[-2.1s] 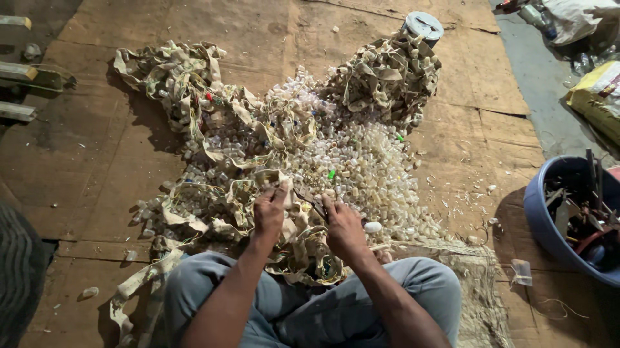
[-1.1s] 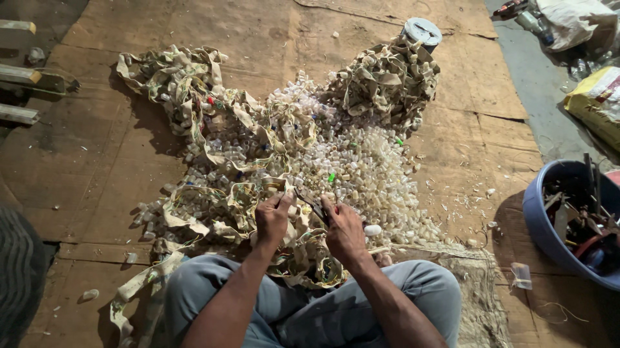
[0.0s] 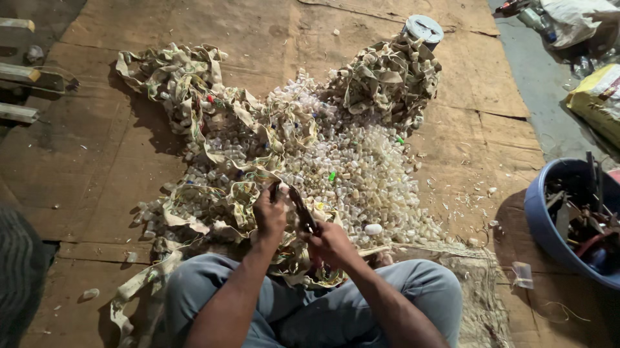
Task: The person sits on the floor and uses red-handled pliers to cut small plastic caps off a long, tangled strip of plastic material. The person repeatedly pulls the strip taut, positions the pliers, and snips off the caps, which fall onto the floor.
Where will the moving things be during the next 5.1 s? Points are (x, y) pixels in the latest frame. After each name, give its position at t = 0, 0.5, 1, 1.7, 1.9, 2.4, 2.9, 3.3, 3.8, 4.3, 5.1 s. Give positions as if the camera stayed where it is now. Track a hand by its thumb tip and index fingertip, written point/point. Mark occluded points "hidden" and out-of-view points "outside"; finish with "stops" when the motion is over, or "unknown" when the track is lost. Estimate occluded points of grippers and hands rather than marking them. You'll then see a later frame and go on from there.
red-handled pliers: (307, 220) (309, 225) (326, 201) (339, 197) (309, 213) (311, 215) (307, 214) (319, 205) (322, 203) (346, 194) (314, 212)
long tangled beige strip with plastic caps: (276, 186) (265, 184) (270, 185) (269, 186) (271, 184) (274, 184) (273, 183) (269, 185) (272, 192) (270, 185) (248, 180)
left hand: (284, 191)/(278, 182) (269, 181)/(264, 184) (275, 190)/(278, 194) (271, 184)/(271, 182) (276, 184)/(272, 184) (281, 188)/(278, 188) (278, 188)/(275, 185) (272, 189)/(257, 188) (273, 196)/(272, 191) (280, 197)/(278, 186) (241, 184)/(241, 186)
right hand: (308, 236)/(305, 234) (310, 237)/(311, 244) (323, 206)/(318, 207) (335, 223)/(330, 211) (323, 236)/(320, 232) (323, 237)/(319, 230) (312, 226)/(316, 229) (314, 216)/(314, 224) (307, 213)/(303, 220) (339, 216)/(334, 201) (320, 240)/(305, 224)

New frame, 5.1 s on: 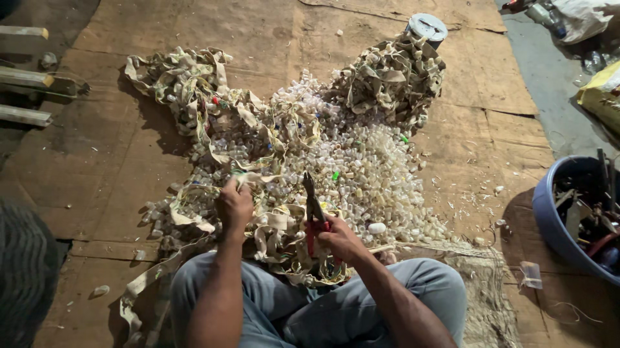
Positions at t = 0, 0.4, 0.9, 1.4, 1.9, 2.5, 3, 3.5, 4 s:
red-handled pliers: (314, 211) (320, 207) (320, 228) (320, 228) (315, 211) (352, 196) (334, 201) (314, 205) (312, 206)
long tangled beige strip with plastic caps: (249, 181) (273, 190) (296, 200) (301, 208) (282, 193) (274, 191) (273, 185) (277, 184) (279, 187)
left hand: (243, 185)/(242, 186) (271, 186)/(274, 189) (304, 202)/(297, 215) (309, 210)/(310, 201) (288, 195)/(282, 184) (285, 185)/(276, 177) (281, 182)/(272, 174) (284, 183)/(274, 174) (288, 189)/(281, 180)
right hand: (321, 239)/(306, 224) (331, 228)/(326, 199) (312, 207)/(310, 204) (325, 201)/(324, 217) (313, 227)/(327, 229) (341, 213)/(344, 209) (337, 217)/(334, 206) (328, 229)/(320, 225) (325, 232)/(320, 228)

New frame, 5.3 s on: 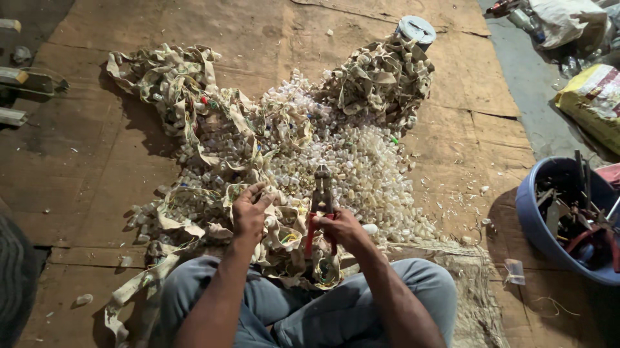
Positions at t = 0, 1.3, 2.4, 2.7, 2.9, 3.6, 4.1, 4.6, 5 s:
red-handled pliers: (322, 203) (337, 228) (346, 203) (350, 197) (326, 182) (300, 198) (314, 195) (317, 182) (307, 198)
long tangled beige strip with plastic caps: (266, 194) (290, 196) (289, 174) (284, 173) (278, 183) (265, 176) (263, 177) (272, 171) (272, 170)
left hand: (272, 193)/(267, 182) (289, 202)/(293, 199) (296, 186)/(294, 180) (290, 184)/(287, 179) (283, 190)/(282, 187) (261, 181)/(259, 176) (258, 181)/(259, 179) (271, 172)/(270, 166) (272, 175)/(269, 170)
right hand: (316, 217)/(316, 221) (306, 196)/(302, 192) (337, 223)/(340, 217) (345, 208)/(344, 212) (315, 218)/(314, 203) (293, 242)/(285, 225) (292, 236)/(297, 230) (324, 223)/(317, 209) (322, 219)/(317, 218)

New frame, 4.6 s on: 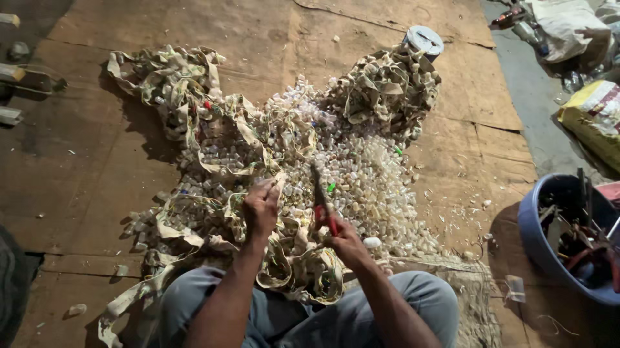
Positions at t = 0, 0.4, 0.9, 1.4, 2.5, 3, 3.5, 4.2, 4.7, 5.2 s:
red-handled pliers: (322, 201) (311, 218) (305, 219) (303, 218) (317, 211) (321, 232) (321, 232) (333, 199) (322, 204) (341, 187)
long tangled beige strip with plastic caps: (274, 186) (274, 184) (274, 186) (275, 185) (269, 196) (305, 212) (299, 208) (274, 195) (255, 190) (264, 188)
left hand: (274, 186)/(273, 180) (274, 190)/(271, 184) (277, 194)/(278, 185) (275, 194)/(278, 187) (273, 195)/(269, 198) (303, 224)/(302, 218) (302, 216)/(306, 208) (284, 200)/(283, 193) (258, 197)/(268, 191) (270, 194)/(270, 188)
right hand: (325, 240)/(318, 225) (324, 236)/(318, 234) (318, 234)/(314, 228) (311, 236)/(319, 218) (315, 224)/(314, 228) (315, 212)/(311, 205) (319, 206)/(315, 220) (330, 215)/(328, 208) (300, 242)/(307, 235) (335, 229)/(332, 206)

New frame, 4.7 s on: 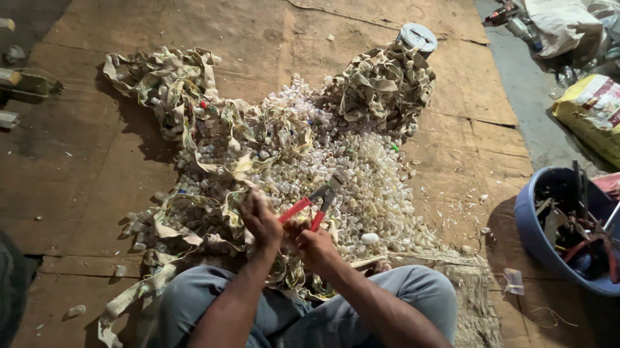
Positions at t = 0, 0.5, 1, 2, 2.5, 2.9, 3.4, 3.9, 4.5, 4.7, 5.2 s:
red-handled pliers: (319, 199) (337, 181) (316, 209) (304, 214) (299, 217) (304, 220) (299, 234) (323, 210) (320, 205) (329, 203) (309, 214)
long tangled beige strip with plastic caps: (252, 188) (261, 185) (259, 180) (266, 182) (266, 181) (273, 185) (239, 172) (280, 203) (259, 189) (264, 193) (276, 192)
left hand: (255, 194)/(265, 188) (267, 191)/(267, 185) (268, 190)/(268, 184) (277, 193)/(276, 184) (273, 192)/(275, 183) (284, 197)/(282, 187) (225, 167)/(230, 184) (285, 207)/(288, 214) (262, 194)/(266, 202) (267, 194)/(261, 194) (279, 199)/(279, 196)
right hand: (298, 239)/(305, 231) (333, 225)/(330, 202) (322, 229)/(320, 226) (319, 236)/(315, 233) (296, 234)/(302, 239) (303, 237)/(303, 244) (295, 254)/(296, 261) (314, 213)/(303, 211) (309, 221)/(306, 219) (323, 226)/(317, 211) (310, 240)/(300, 223)

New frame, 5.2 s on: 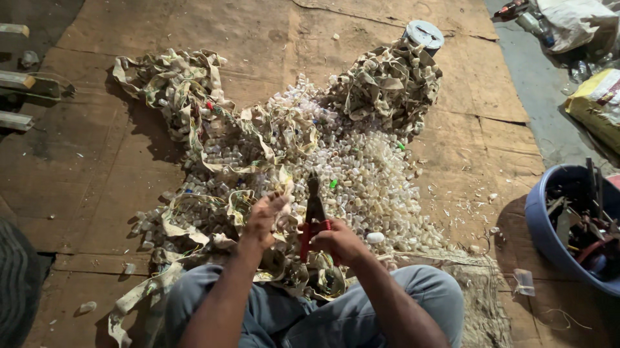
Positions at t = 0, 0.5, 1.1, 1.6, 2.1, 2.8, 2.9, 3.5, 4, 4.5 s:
long tangled beige strip with plastic caps: (281, 191) (287, 194) (293, 206) (278, 196) (273, 193) (265, 187) (266, 187) (268, 188) (270, 189) (261, 191)
left hand: (284, 199)/(284, 196) (296, 208)/(298, 206) (304, 209)/(288, 202) (294, 200)/(287, 192) (288, 201)/(274, 192) (278, 193)/(269, 185) (281, 192)/(272, 184) (285, 196)/(276, 189) (280, 193)/(272, 185) (266, 196)/(252, 189)
right hand: (315, 239)/(305, 222) (321, 212)/(331, 202) (315, 208)/(312, 213) (328, 208)/(331, 212) (325, 218)/(323, 224) (329, 242)/(326, 241) (328, 244)/(324, 241) (325, 243)/(322, 231) (311, 233)/(315, 243) (320, 225)/(318, 229)

